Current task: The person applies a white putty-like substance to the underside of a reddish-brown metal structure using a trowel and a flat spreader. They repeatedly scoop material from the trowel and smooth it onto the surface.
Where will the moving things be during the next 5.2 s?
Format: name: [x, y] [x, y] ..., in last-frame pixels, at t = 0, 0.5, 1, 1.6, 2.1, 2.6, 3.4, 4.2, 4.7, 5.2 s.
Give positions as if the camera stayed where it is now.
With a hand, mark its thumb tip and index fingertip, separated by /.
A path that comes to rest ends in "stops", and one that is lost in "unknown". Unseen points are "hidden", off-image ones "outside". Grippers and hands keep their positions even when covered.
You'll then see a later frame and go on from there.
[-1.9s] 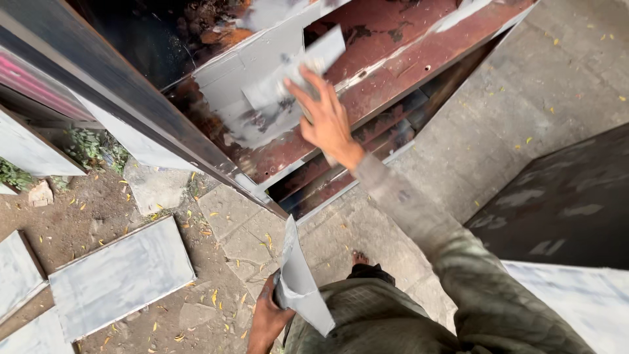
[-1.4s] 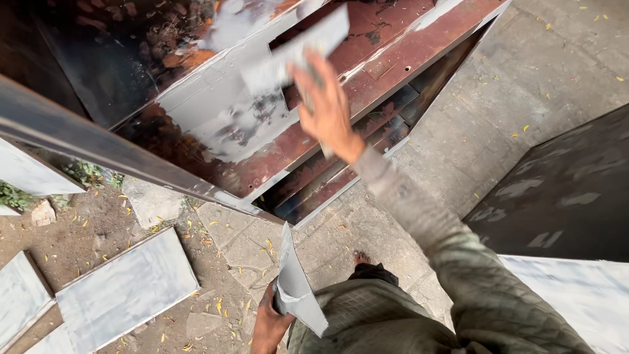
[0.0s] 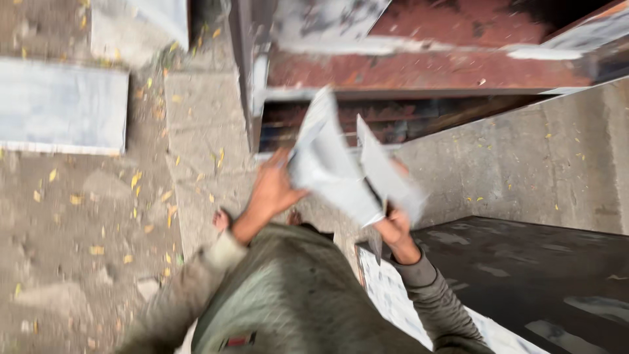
wide triangular putty trowel: [322, 165] [323, 176] [267, 185] [229, 207] [224, 209] [249, 205] [336, 159] [253, 207] [236, 206] [250, 204]
T-shaped spreader with wooden handle: [388, 179] [355, 181] [366, 110] [310, 83] [356, 23] [370, 70] [393, 150] [370, 76] [365, 48] outside
left hand: [307, 191]/[291, 149] [283, 187]/[300, 141] [263, 210]/[251, 166] [221, 226]/[218, 188] [213, 227]/[216, 191] [243, 225]/[247, 186] [303, 174]/[314, 130] [253, 226]/[241, 185] [228, 226]/[228, 187] [242, 224]/[248, 183]
right hand: [365, 210]/[378, 167] [399, 201]/[357, 199] [380, 127]/[376, 98] [321, 72]/[302, 67] [349, 9]/outside unknown

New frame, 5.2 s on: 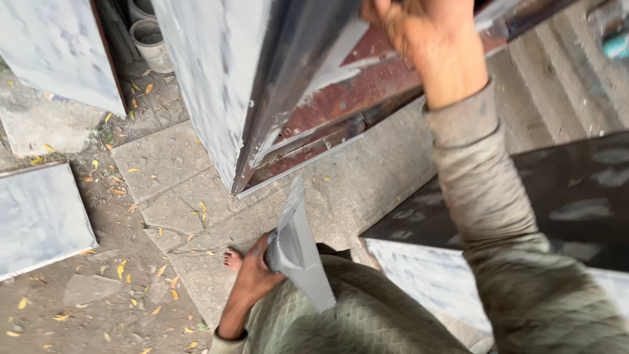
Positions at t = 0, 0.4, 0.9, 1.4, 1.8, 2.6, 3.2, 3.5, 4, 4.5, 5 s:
wide triangular putty trowel: [291, 250] [308, 215] [376, 157] [344, 187] [336, 206] [336, 211] [381, 185] [345, 174] [307, 205] [295, 223] [301, 178]
T-shaped spreader with wooden handle: [393, 5] [418, 152] [421, 135] [409, 100] [375, 94] [402, 88] [429, 121] [440, 162] [468, 23] [383, 64] [407, 102]
left hand: [293, 270]/[280, 231] [303, 238]/[289, 196] [355, 182]/[347, 141] [349, 205]/[325, 171] [345, 224]/[319, 192] [345, 227]/[318, 194] [387, 199]/[369, 171] [365, 192]/[342, 167] [314, 225]/[293, 187] [310, 237]/[289, 200] [316, 201]/[296, 160]
right hand: outside [417, 189]/[419, 135] [446, 152]/[430, 150] [425, 97]/[401, 99] [383, 82]/[368, 85] [415, 76]/[393, 81] [432, 148]/[423, 121] [438, 174]/[431, 153] [481, 43]/[470, 13] [411, 79]/[395, 63] [399, 124]/[395, 112]

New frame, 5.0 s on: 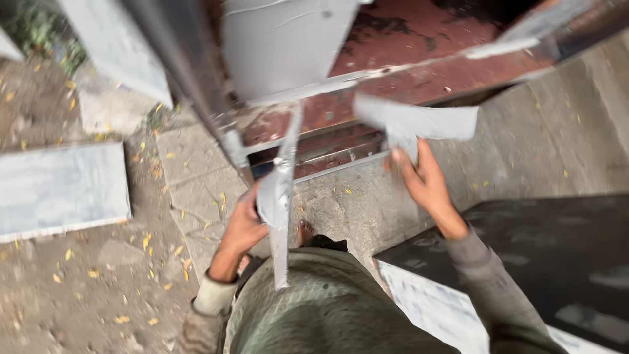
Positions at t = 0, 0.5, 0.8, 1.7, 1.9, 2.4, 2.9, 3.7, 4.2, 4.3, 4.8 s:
wide triangular putty trowel: [278, 197] [285, 206] [285, 210] [349, 150] [359, 169] [416, 200] [418, 179] [398, 191] [288, 200] [284, 203] [272, 215]
T-shaped spreader with wooden handle: [405, 133] [386, 66] [434, 100] [435, 210] [419, 206] [443, 212] [432, 251] [480, 173] [332, 61] [324, 40] [321, 54]
left hand: [288, 222]/[278, 177] [297, 234]/[292, 193] [297, 238]/[291, 199] [347, 183]/[321, 141] [351, 201]/[337, 156] [424, 175]/[434, 167] [438, 149]/[452, 140] [370, 210]/[373, 164] [284, 224]/[267, 187] [281, 227]/[265, 190] [271, 242]/[258, 202]
right hand: [392, 155]/[392, 141] [381, 80]/[388, 56] [418, 111]/[420, 96] [435, 231]/[434, 207] [437, 233]/[433, 200] [440, 235]/[445, 207] [434, 282]/[434, 252] [476, 210]/[477, 176] [329, 103]/[329, 60] [317, 86]/[316, 39] [312, 94]/[310, 49]

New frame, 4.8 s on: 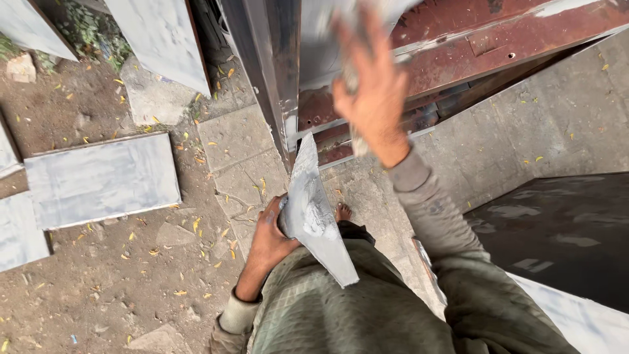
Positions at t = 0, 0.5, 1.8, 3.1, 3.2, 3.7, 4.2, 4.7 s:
wide triangular putty trowel: [309, 211] [322, 207] [337, 200] [364, 159] [345, 157] [337, 183] [334, 175] [334, 172]
T-shaped spreader with wooden handle: [349, 44] [377, 135] [397, 97] [419, 120] [451, 80] [466, 27] [426, 139] [470, 95]
left hand: [310, 238]/[295, 199] [325, 227]/[308, 191] [342, 204]/[324, 169] [368, 181]/[354, 143] [360, 182]/[341, 139] [350, 210]/[333, 174] [352, 209]/[344, 175] [346, 197]/[331, 155]
right hand: [341, 87]/[338, 41] [373, 178]/[369, 141] [392, 124]/[392, 87] [434, 153]/[425, 122] [461, 123]/[444, 93] [527, 29]/[465, 23] [425, 162]/[418, 133] [457, 117]/[475, 69]

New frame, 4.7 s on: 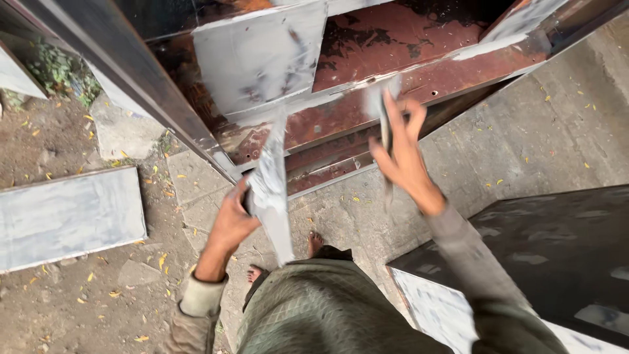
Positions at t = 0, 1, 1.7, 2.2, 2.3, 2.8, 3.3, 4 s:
wide triangular putty trowel: [268, 192] [260, 216] [256, 263] [263, 251] [268, 226] [263, 208] [259, 228] [269, 203]
T-shaped spreader with wooden handle: [384, 118] [336, 142] [281, 138] [307, 132] [299, 178] [348, 125] [319, 122] [380, 171]
left hand: [280, 217]/[267, 176] [274, 236]/[255, 196] [270, 282]/[251, 246] [273, 268]/[255, 233] [279, 248]/[258, 213] [275, 230]/[253, 190] [275, 250]/[259, 216] [275, 232]/[242, 193]
right hand: [377, 138]/[384, 95] [338, 154]/[333, 132] [280, 124]/[278, 126] [313, 151]/[303, 126] [301, 204]/[291, 175] [354, 133]/[347, 116] [327, 109]/[324, 112] [386, 191]/[371, 162]

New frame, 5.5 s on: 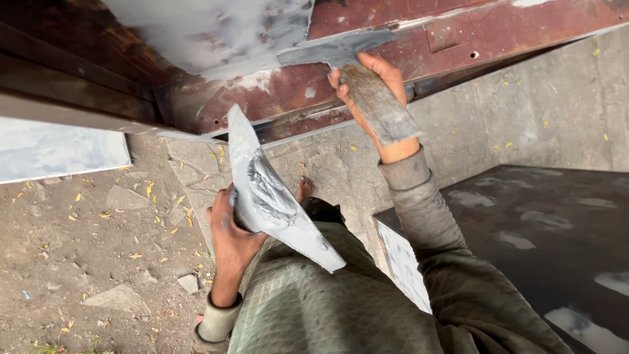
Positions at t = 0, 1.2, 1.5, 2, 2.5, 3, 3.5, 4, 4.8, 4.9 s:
wide triangular putty trowel: [263, 195] [279, 161] [268, 178] [271, 195] [278, 193] [301, 165] [271, 212] [178, 191] [262, 223] [263, 222]
T-shaped spreader with wooden handle: [356, 74] [410, 161] [370, 94] [370, 68] [396, 112] [393, 167] [311, 160] [259, 250] [292, 183] [312, 180]
left hand: [276, 224]/[237, 186] [293, 188]/[249, 149] [279, 209]/[240, 171] [275, 224]/[240, 187] [276, 220]/[243, 182] [304, 193]/[264, 152] [238, 191]/[236, 174] [145, 164]/[142, 161] [259, 248]/[232, 208] [262, 249]/[230, 211]
right hand: [370, 56]/[359, 63] [404, 177]/[392, 155] [385, 87]/[375, 85] [373, 49]/[363, 53] [401, 134]/[390, 113] [390, 182]/[385, 155] [320, 179]/[308, 151] [278, 255]/[258, 245] [320, 218]/[281, 197] [330, 209]/[300, 177]

